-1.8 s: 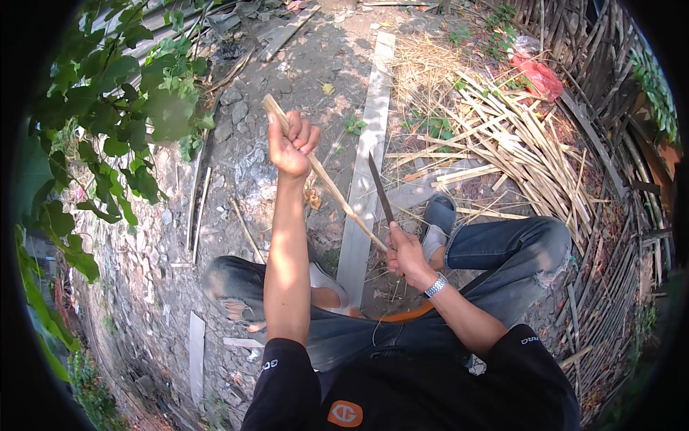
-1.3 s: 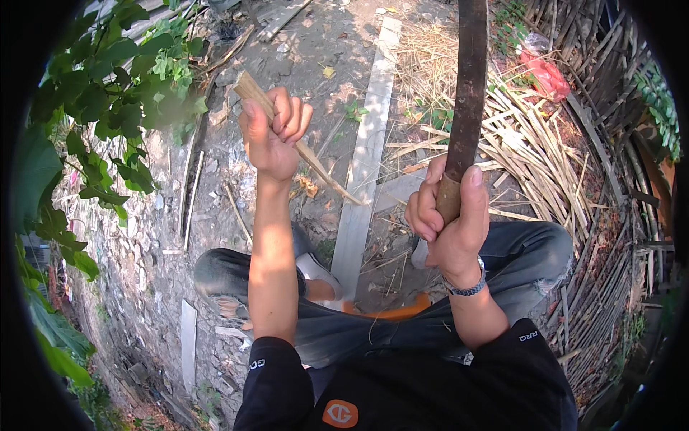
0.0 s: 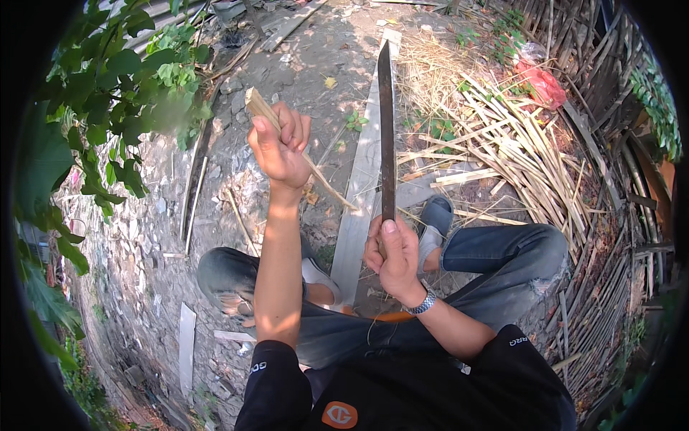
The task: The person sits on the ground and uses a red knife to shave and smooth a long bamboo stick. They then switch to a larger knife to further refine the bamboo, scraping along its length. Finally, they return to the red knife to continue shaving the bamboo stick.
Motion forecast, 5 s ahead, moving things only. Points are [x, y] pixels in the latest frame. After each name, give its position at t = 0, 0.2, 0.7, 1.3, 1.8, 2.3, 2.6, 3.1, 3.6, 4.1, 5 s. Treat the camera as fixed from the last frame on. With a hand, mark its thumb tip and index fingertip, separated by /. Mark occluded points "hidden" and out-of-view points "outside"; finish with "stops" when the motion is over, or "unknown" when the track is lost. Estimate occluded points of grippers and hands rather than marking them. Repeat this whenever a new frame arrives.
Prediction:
long bamboo strip: [310, 164] [284, 108] [322, 182] [326, 176] [304, 76] [339, 164] [333, 163] [319, 151] [288, 151] [281, 146] [324, 128]
large dark machete: [388, 140] [344, 213] [355, 196] [383, 226] [367, 192] [383, 219] [429, 120] [401, 169] [600, 226] [499, 267] [559, 211]
left hand: [249, 117]/[283, 139] [258, 111]/[290, 133] [263, 122]/[290, 142] [271, 106]/[296, 130] [298, 78]/[319, 105] [295, 77]/[314, 105] [282, 79]/[306, 106] [255, 86]/[280, 110] [243, 104]/[250, 93] [308, 159]/[301, 150] [320, 114]/[337, 81]
right hand: [386, 222]/[372, 238] [375, 246]/[370, 262] [383, 244]/[371, 261] [387, 235]/[377, 253] [382, 220]/[373, 239] [383, 236]/[376, 256] [411, 203]/[390, 212] [411, 206]/[398, 221] [580, 248]/[568, 246] [489, 279]/[480, 283] [534, 240]/[524, 241]

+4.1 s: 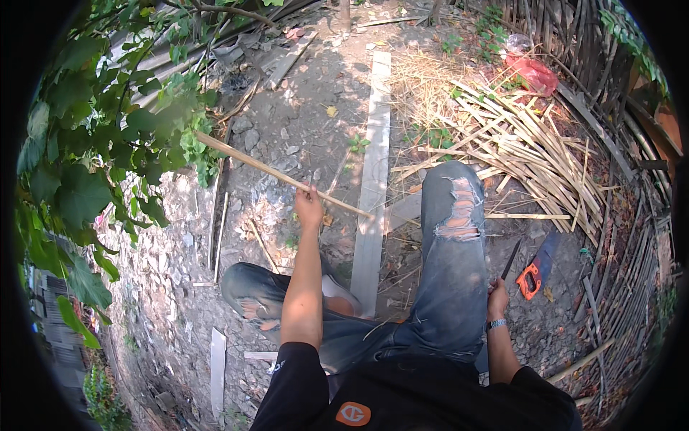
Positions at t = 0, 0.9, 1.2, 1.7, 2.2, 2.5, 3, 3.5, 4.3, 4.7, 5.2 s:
long bamboo strip: [286, 179] [311, 156] [327, 188] [286, 133] [314, 147] [331, 145] [367, 200] [302, 162] [283, 112] [301, 104] [303, 108]
large dark machete: [510, 262] [549, 189] [551, 191] [577, 146] [411, 181] [374, 202] [355, 210] [351, 178] [358, 204] [371, 220] [374, 226]
left hand: [312, 187]/[305, 180] [306, 146]/[314, 116] [294, 147]/[298, 136] [301, 151]/[310, 155] [330, 176]/[327, 173] [332, 149]/[331, 146] [316, 153]/[355, 150] [298, 173]/[322, 172] [284, 111]/[302, 127] [304, 100]/[314, 116] [300, 103]/[313, 120]
right hand: [501, 276]/[494, 281] [530, 224]/[520, 228] [529, 227]/[519, 231] [532, 225]/[524, 226] [417, 245]/[416, 249] [385, 250]/[388, 256] [346, 235]/[349, 245] [346, 215]/[349, 220] [364, 235]/[370, 244] [372, 246]/[378, 253] [371, 252]/[376, 260]

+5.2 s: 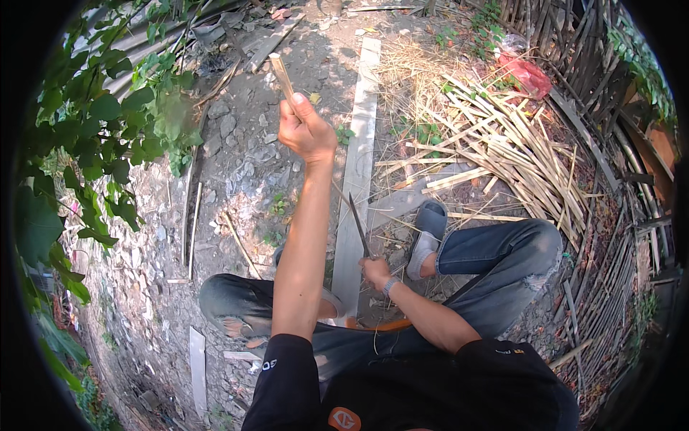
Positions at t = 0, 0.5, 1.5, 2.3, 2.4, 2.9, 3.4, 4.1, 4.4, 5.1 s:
long bamboo strip: [293, 101] [291, 99] [291, 159] [293, 163] [302, 157] [299, 160] [282, 173] [282, 140] [281, 171] [291, 170]
large dark machete: [358, 226] [365, 236] [353, 149] [464, 136] [408, 173] [437, 144] [379, 131] [343, 232] [361, 135] [343, 198]
left hand: [291, 95]/[303, 115] [289, 100]/[301, 119] [251, 123]/[278, 141] [264, 128]/[290, 147] [273, 125]/[298, 145] [270, 126]/[298, 147] [245, 144]/[273, 161] [268, 140]/[294, 153] [250, 148]/[280, 157] [254, 148]/[284, 160]
right hand: [355, 254]/[360, 261] [360, 246]/[364, 250] [351, 199]/[358, 210] [402, 212]/[381, 223] [378, 241]/[372, 246] [360, 211]/[362, 221] [349, 223]/[357, 233] [354, 263]/[361, 265] [351, 229]/[364, 240] [354, 257]/[365, 262]

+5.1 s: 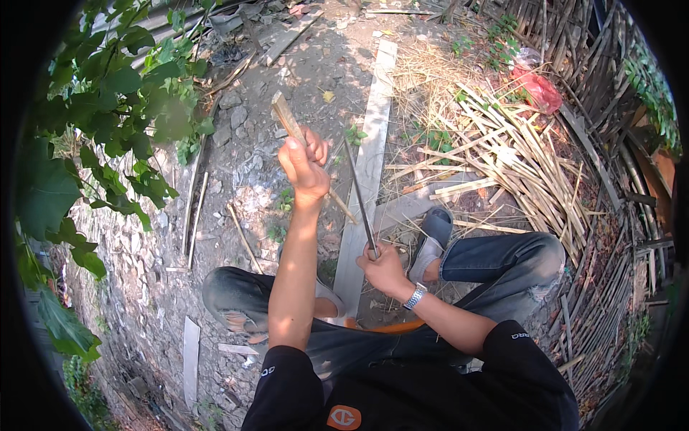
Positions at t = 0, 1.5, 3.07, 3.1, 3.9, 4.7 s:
long bamboo strip: [312, 164] [302, 176] [312, 261] [312, 262] [336, 257] [356, 251]
large dark machete: [360, 197] [362, 183] [497, 282] stops
red utility knife: hidden hidden [481, 287] [485, 282] [510, 204] [406, 277]
left hand: [278, 138]/[305, 153] [272, 158]/[299, 168] [302, 278]/[308, 254] [303, 278]/[306, 255] [335, 289]/[344, 267] [351, 272]/[366, 260]
right hand: [364, 257]/[374, 262] [360, 241]/[365, 242] [476, 288]/[480, 283] [479, 282]/[482, 277] [491, 207]/[513, 190] [378, 287]/[382, 287]

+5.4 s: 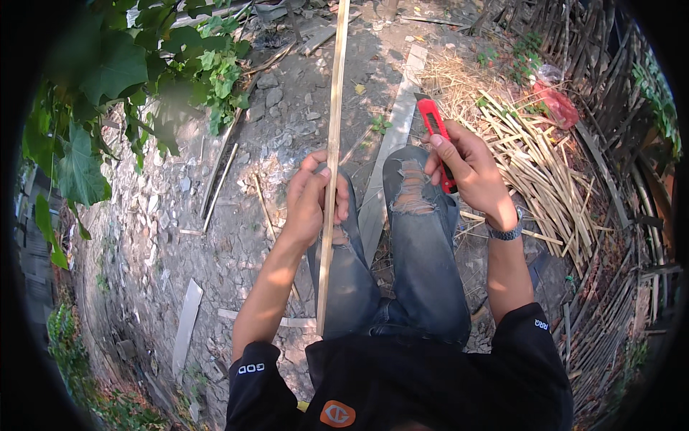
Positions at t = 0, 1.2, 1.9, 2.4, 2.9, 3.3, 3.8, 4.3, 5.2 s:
long bamboo strip: [333, 167] [343, 158] [353, 169] [361, 163] [386, 190] [358, 158] [354, 130] [346, 149] [345, 153]
red utility knife: [436, 135] [363, 156] [397, 128] [381, 162] [475, 91] [502, 83] [371, 127] [367, 143] [366, 145]
left hand: [317, 162]/[333, 156] [341, 156]/[349, 153] [347, 177]/[356, 169] [360, 168]/[361, 155] [359, 212]/[367, 197] [347, 180]/[354, 173] [352, 133]/[359, 127] [342, 134]/[358, 127] [337, 147]/[353, 143]
right hand: [434, 137]/[425, 142] [358, 162]/[385, 163] [390, 131]/[413, 137] [376, 167]/[398, 167] [467, 89]/[481, 112] [497, 84]/[508, 106] [367, 129]/[392, 140] [363, 147]/[388, 155] [361, 154]/[385, 155]

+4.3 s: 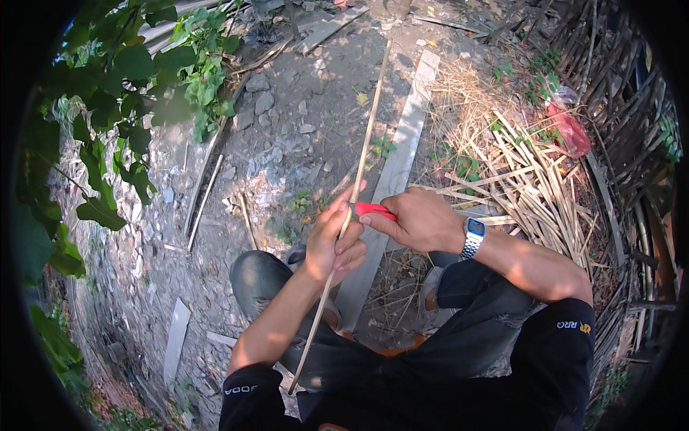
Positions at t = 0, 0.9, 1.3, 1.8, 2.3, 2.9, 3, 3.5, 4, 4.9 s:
long bamboo strip: [347, 219] [345, 223] [353, 233] [354, 249] [343, 214] [341, 233] [357, 256] [357, 221] [373, 261] [349, 225]
red utility knife: [374, 211] [372, 211] [393, 172] [522, 148] [370, 204] [368, 200] [429, 124] [376, 224] [481, 126] [370, 227]
left hand: [343, 202]/[363, 186] [336, 218]/[356, 206] [348, 235]/[361, 219] [337, 274]/[348, 254] [331, 224]/[350, 206] [337, 236]/[353, 218] [347, 258]/[363, 238] [344, 239]/[359, 221] [351, 283]/[365, 263] [339, 231]/[352, 211]
right hand: [368, 221]/[398, 225] [365, 227]/[394, 220] [391, 180]/[418, 192] [512, 143]/[522, 163] [366, 213]/[403, 217] [373, 202]/[403, 203] [416, 136]/[440, 157] [373, 228]/[403, 233] [481, 125]/[493, 149] [365, 237]/[400, 239]

